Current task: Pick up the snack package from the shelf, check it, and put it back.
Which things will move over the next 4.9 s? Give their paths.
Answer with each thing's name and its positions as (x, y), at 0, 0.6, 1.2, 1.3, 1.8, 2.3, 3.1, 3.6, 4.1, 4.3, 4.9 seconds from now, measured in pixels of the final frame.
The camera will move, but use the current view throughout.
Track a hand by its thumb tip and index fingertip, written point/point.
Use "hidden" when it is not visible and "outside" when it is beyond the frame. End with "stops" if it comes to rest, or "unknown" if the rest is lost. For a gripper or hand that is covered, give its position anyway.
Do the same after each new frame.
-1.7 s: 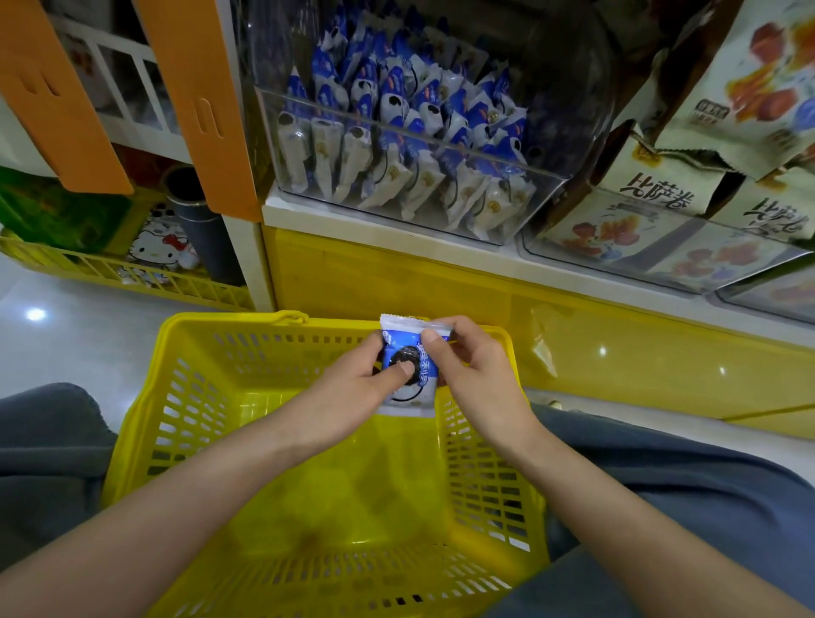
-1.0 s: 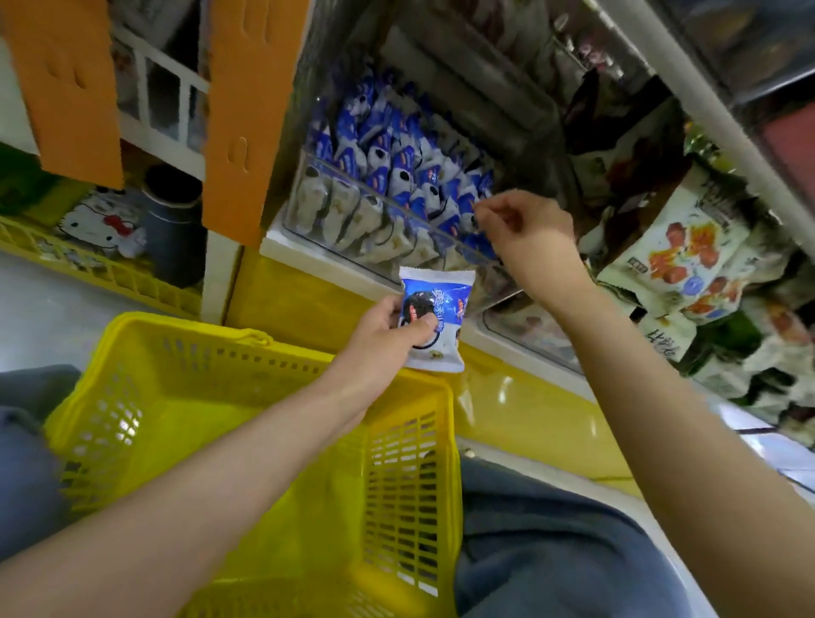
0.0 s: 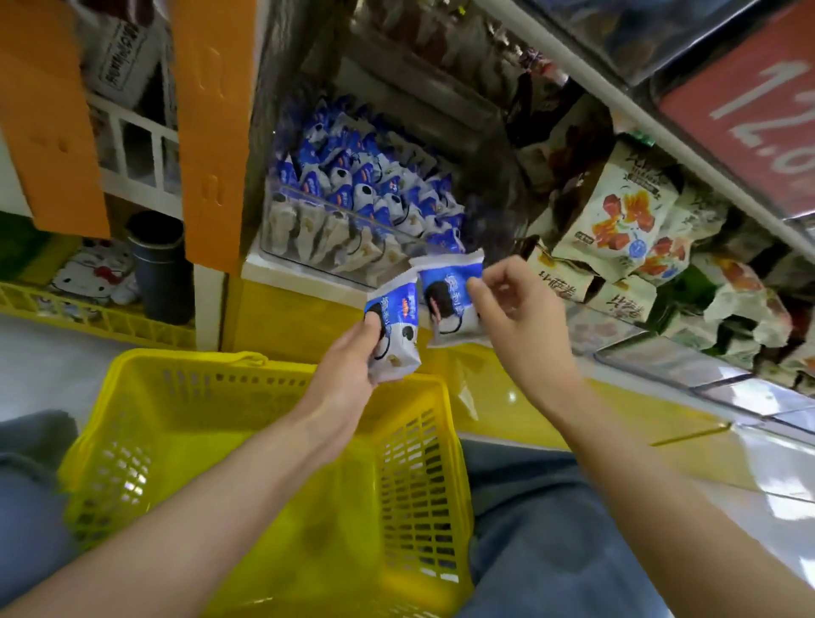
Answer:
blue and white cookie packet: (393, 327) (396, 362) (460, 199) (437, 197) (427, 236) (417, 236) hidden hidden hidden hidden hidden
blue and white cookie packet: (451, 298) (403, 396) (362, 308) (365, 309) (363, 301) (369, 304) (361, 386) (342, 414) (360, 387) (358, 384) (346, 424)
left hand: (376, 312)/(404, 316) (415, 365)/(409, 337) (357, 300)/(360, 289) (358, 299)/(360, 289) (355, 286)/(350, 271) (360, 291)/(357, 276) (357, 379)/(357, 366) (337, 368)/(345, 380) (361, 399)/(349, 385) (335, 371)/(333, 363) (347, 381)/(351, 390)
right hand: (469, 276)/(476, 291) (405, 353)/(402, 346) (477, 182)/(475, 193) (457, 173)/(458, 184) (425, 223)/(437, 235) (405, 222)/(411, 235) (375, 358)/(373, 356) (352, 377)/(350, 381) (388, 366)/(384, 370) (377, 394)/(380, 381) (356, 396)/(370, 390)

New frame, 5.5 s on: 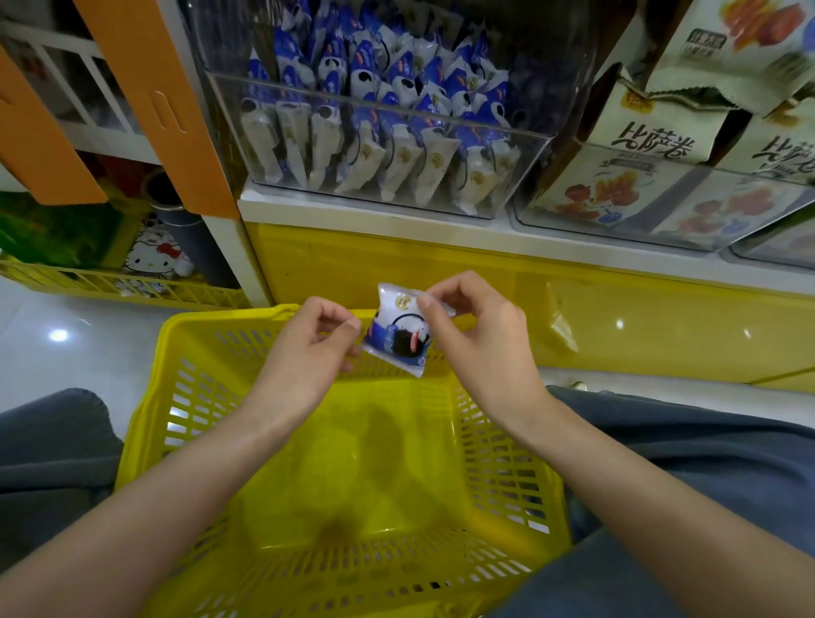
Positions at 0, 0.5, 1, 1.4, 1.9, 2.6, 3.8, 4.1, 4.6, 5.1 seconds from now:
blue and white cookie packet: (402, 329) (377, 318) (393, 328) (395, 339) (385, 355) (395, 346) (393, 337) (404, 314) (388, 253) (384, 210)
left hand: (355, 315)/(359, 322) (356, 308)/(364, 297) (391, 333)/(382, 299) (372, 335)/(381, 304) (366, 334)/(374, 332) (370, 335)/(383, 316) (372, 291)/(405, 299) (405, 311)/(413, 294) (384, 256)/(382, 225) (386, 213)/(377, 183)
right hand: (420, 295)/(425, 302) (391, 318)/(396, 304) (392, 319)/(391, 323) (382, 332)/(402, 326) (363, 360)/(380, 326) (380, 347)/(395, 317) (395, 302)/(392, 305) (418, 280)/(417, 281) (426, 225)/(423, 176) (458, 97)/(452, 93)

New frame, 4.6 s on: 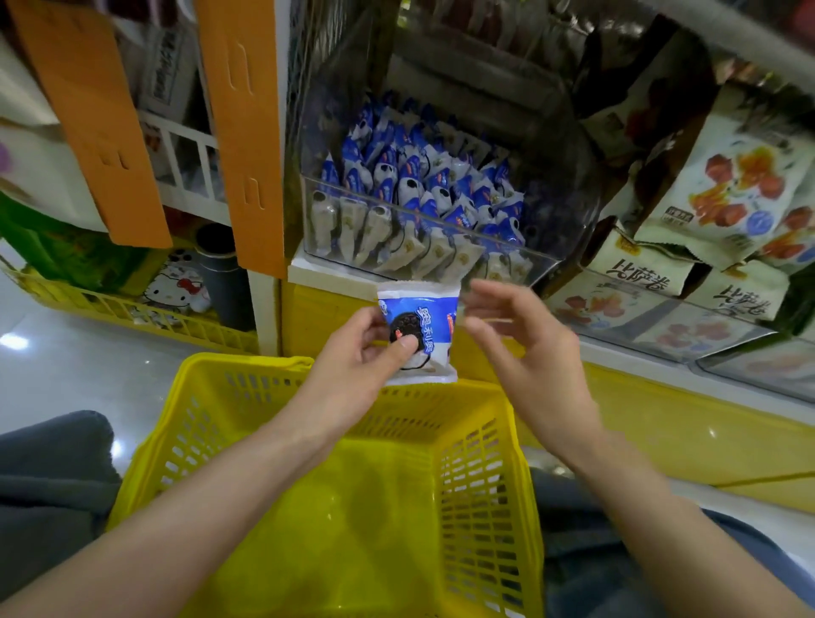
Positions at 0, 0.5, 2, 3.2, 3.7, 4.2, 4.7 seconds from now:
blue and white cookie packet: (419, 333) (426, 300) (464, 297) (488, 223) hidden hidden hidden
blue and white cookie packet: hidden hidden (416, 326) (419, 317) (414, 367) (407, 387) (418, 376)
left hand: (417, 335)/(417, 308) (426, 303)/(423, 279) (444, 312)/(448, 304) (416, 300)/(418, 294) (420, 366)/(416, 337) (409, 349)/(420, 360) (425, 367)/(419, 366)
right hand: (461, 320)/(464, 281) (486, 212)/(480, 207) (477, 279)/(459, 280) (475, 199)/(477, 206) (434, 347)/(431, 348) (418, 361)/(423, 357) (439, 346)/(441, 350)

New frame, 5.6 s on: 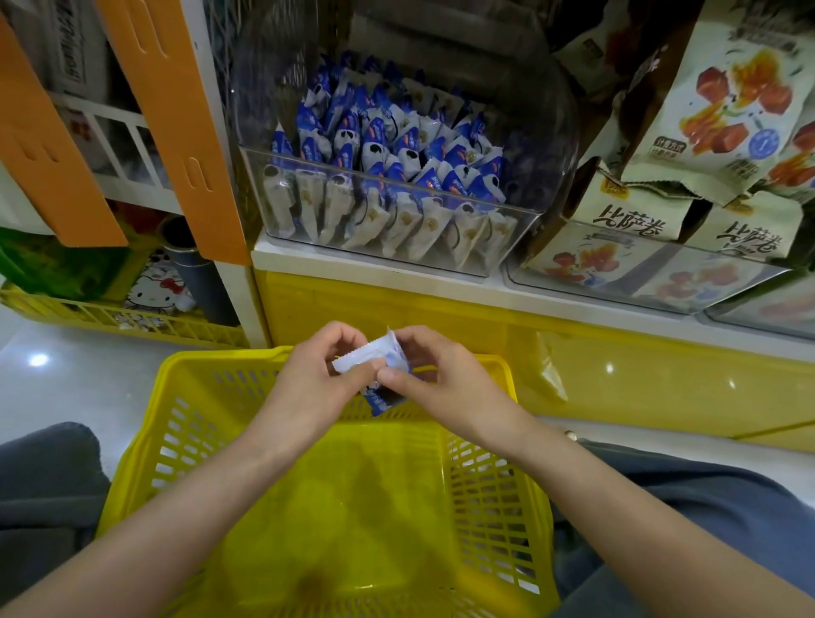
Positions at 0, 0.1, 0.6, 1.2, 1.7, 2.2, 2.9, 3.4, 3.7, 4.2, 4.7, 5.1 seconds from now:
blue and white cookie packet: (377, 372) (382, 377) (376, 384) (378, 338) (388, 332) (395, 350) (377, 374) (399, 347) (385, 354) (393, 367) (401, 266) (372, 218)
left hand: (385, 359)/(373, 354) (383, 350)/(380, 351) (378, 341)/(380, 352) (344, 318)/(380, 350) (373, 331)/(390, 323) (394, 357)/(392, 316) (366, 341)/(364, 357) (409, 351)/(415, 341) (379, 353)/(387, 336) (390, 320)/(412, 330) (400, 261)/(399, 246) (373, 215)/(368, 198)
right hand: (370, 370)/(375, 340) (378, 358)/(382, 353) (381, 353)/(385, 355) (399, 339)/(399, 339) (400, 335)/(381, 331) (387, 348)/(398, 348) (362, 383)/(374, 348) (365, 381)/(404, 332) (371, 367)/(384, 316) (411, 327)/(399, 326) (470, 159)/(464, 128) (462, 167)/(474, 173)

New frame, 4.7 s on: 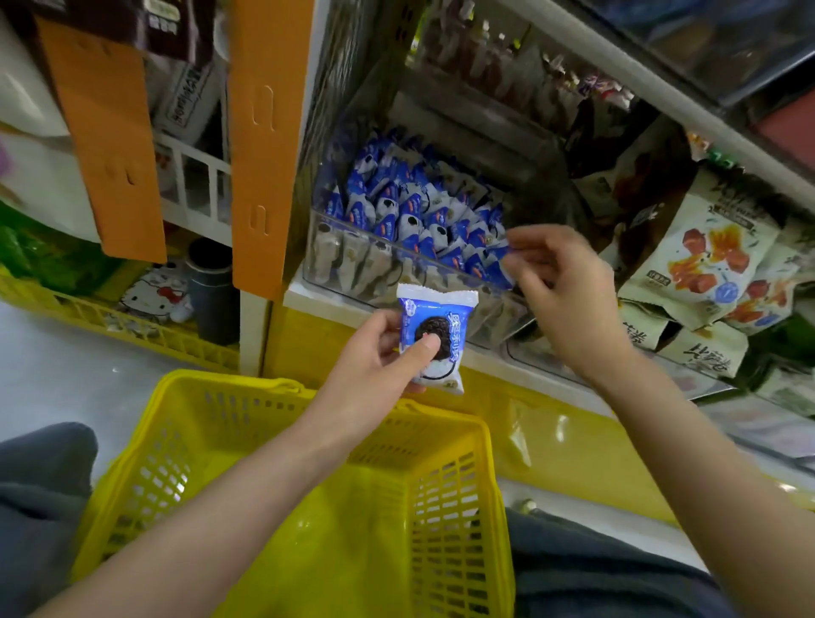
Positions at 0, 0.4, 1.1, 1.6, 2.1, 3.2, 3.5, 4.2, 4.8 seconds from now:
blue and white cookie packet: (434, 336) (420, 294) (442, 298) (441, 350) (470, 307) (499, 271) (493, 276) hidden hidden
blue and white cookie packet: hidden hidden (518, 292) (460, 376) (414, 346) (420, 333) (421, 336) (421, 411) (429, 411)
left hand: (435, 333)/(434, 318) (422, 293)/(418, 276) (426, 308)/(434, 277) (421, 336)/(437, 323) (401, 321)/(416, 325) (403, 312)/(419, 305) (403, 315)/(416, 304) (412, 382)/(420, 370) (419, 392)/(421, 401)
right hand: (503, 257)/(501, 230) (485, 252)/(492, 257) (556, 239)/(559, 241) (498, 311)/(488, 310) (477, 307)/(477, 299) (482, 265)/(501, 275) (480, 261)/(496, 272) (431, 371)/(427, 377) (442, 366)/(436, 379)

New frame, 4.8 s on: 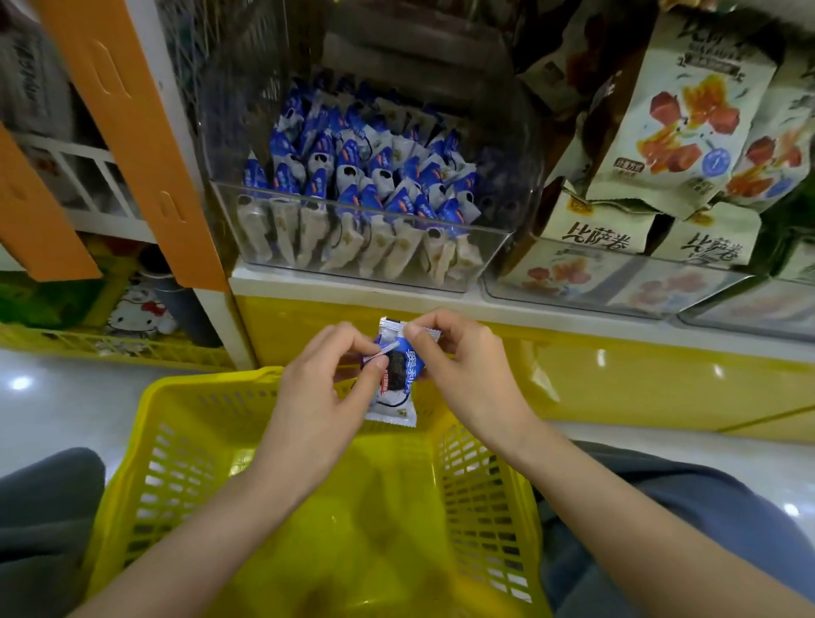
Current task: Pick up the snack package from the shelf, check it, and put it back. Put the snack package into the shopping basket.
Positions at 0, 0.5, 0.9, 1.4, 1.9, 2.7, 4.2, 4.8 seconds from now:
blue and white cookie packet: (396, 372) (382, 384) (355, 379) (363, 438) (411, 476) (391, 515) (385, 510) (385, 510)
blue and white cookie packet: hidden hidden hidden hidden hidden hidden (285, 150) (319, 56)
left hand: (382, 354)/(382, 364) (368, 342)/(377, 344) (341, 314)/(374, 333) (354, 409)/(362, 402) (397, 455)/(400, 459) (369, 513)/(369, 501) (271, 241)/(279, 195) (287, 268)/(303, 216)
right hand: (405, 322)/(400, 337) (397, 334)/(388, 337) (375, 345)/(371, 341) (382, 394)/(381, 402) (426, 433)/(424, 433) (505, 422)/(492, 418) (261, 143)/(307, 164) (327, 20)/(330, 41)

